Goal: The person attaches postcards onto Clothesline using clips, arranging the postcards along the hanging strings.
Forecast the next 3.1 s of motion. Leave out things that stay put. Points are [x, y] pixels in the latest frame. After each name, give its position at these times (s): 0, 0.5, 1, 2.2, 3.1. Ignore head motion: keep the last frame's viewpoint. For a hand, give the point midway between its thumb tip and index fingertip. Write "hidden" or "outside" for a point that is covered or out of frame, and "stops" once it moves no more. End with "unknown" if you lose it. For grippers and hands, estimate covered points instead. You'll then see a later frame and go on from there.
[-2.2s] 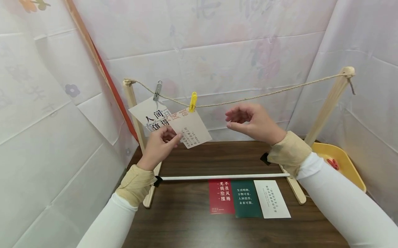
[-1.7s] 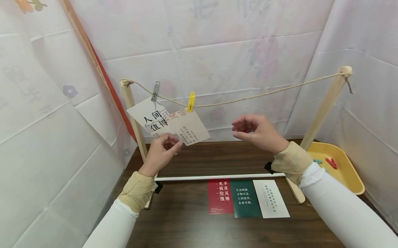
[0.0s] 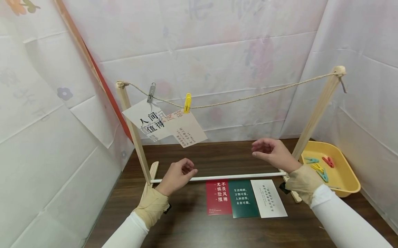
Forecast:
left hand: [190, 170] [194, 176] [199, 182] [207, 191] [211, 195]
right hand: [248, 151] [255, 153] [263, 155] [279, 161] [292, 164]

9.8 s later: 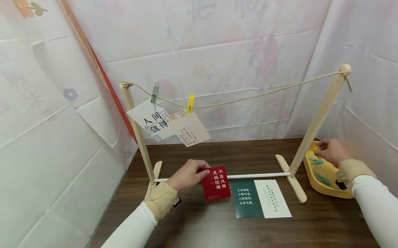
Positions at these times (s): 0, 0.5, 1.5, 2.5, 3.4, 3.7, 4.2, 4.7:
red postcard: [216, 183] [218, 173] [220, 161] [221, 150] [221, 142] [221, 139] [222, 135] [224, 131]
yellow clothespin: [316, 147] [316, 145] [315, 144] [317, 143] [304, 138] [295, 134] [285, 126] [275, 122]
left hand: [205, 173] [205, 166] [205, 154] [204, 143] [204, 135] [204, 131] [206, 126] [208, 121]
right hand: [314, 150] [313, 148] [310, 145] [314, 142] [302, 138] [293, 135] [283, 129] [274, 124]

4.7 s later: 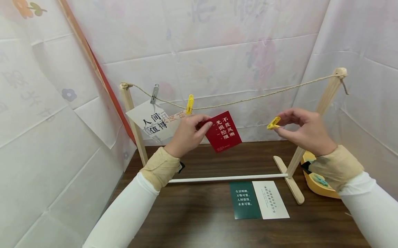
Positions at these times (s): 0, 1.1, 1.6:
yellow clothespin: [274, 123] [250, 104] hidden
right hand: [272, 125] [249, 106] unknown

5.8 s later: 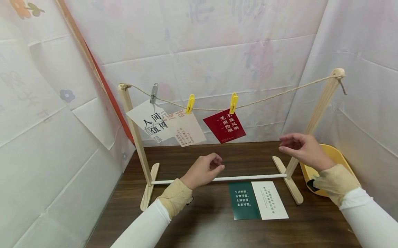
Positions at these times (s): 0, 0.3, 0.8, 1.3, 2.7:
left hand: [218, 166] [218, 170] [222, 179] [225, 186] [232, 197]
right hand: [276, 146] [280, 149] [288, 155] [296, 157] [307, 161]

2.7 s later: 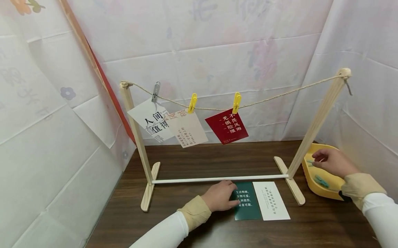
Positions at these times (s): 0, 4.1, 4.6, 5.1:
dark green postcard: [246, 201] [235, 191] [233, 188] [235, 183]
teal clothespin: [312, 164] hidden hidden [316, 156]
left hand: [233, 197] [228, 179] [226, 178] [227, 173]

